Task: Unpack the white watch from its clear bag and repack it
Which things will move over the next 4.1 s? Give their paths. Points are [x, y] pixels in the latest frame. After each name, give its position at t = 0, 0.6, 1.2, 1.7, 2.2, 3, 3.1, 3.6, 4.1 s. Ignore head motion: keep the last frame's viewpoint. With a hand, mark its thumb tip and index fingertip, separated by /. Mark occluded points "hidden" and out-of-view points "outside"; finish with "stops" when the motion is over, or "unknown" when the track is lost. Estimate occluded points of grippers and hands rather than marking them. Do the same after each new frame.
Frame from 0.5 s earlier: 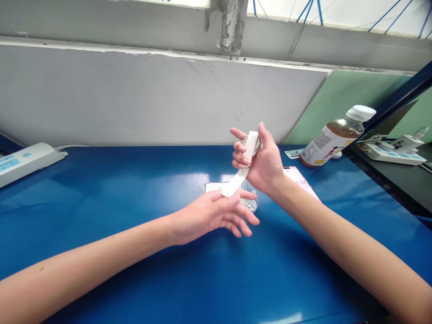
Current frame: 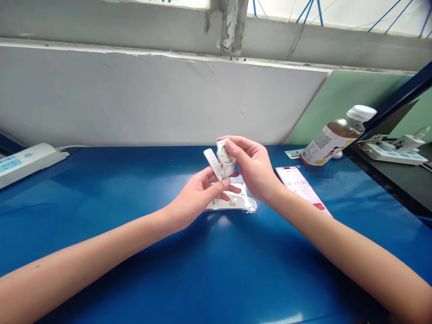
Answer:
white wristwatch: [224, 157] [223, 163] [229, 168] [229, 170] [227, 169] [232, 179] [237, 190] [252, 184] [259, 188]
left hand: [236, 178]/[238, 169] [232, 176]/[237, 186] [240, 182]/[247, 201] [241, 182]/[248, 202] [237, 179]/[242, 198] [225, 185]/[230, 182] [230, 193]/[236, 189] [236, 211]/[237, 184] [230, 202]/[231, 181]
right hand: [226, 141]/[218, 145] [223, 146]/[217, 148] [230, 135]/[205, 155] [220, 149]/[206, 150] [222, 148]/[206, 151] [242, 186]/[232, 175] [249, 196]/[238, 187] [266, 192]/[257, 182] [272, 192]/[263, 189]

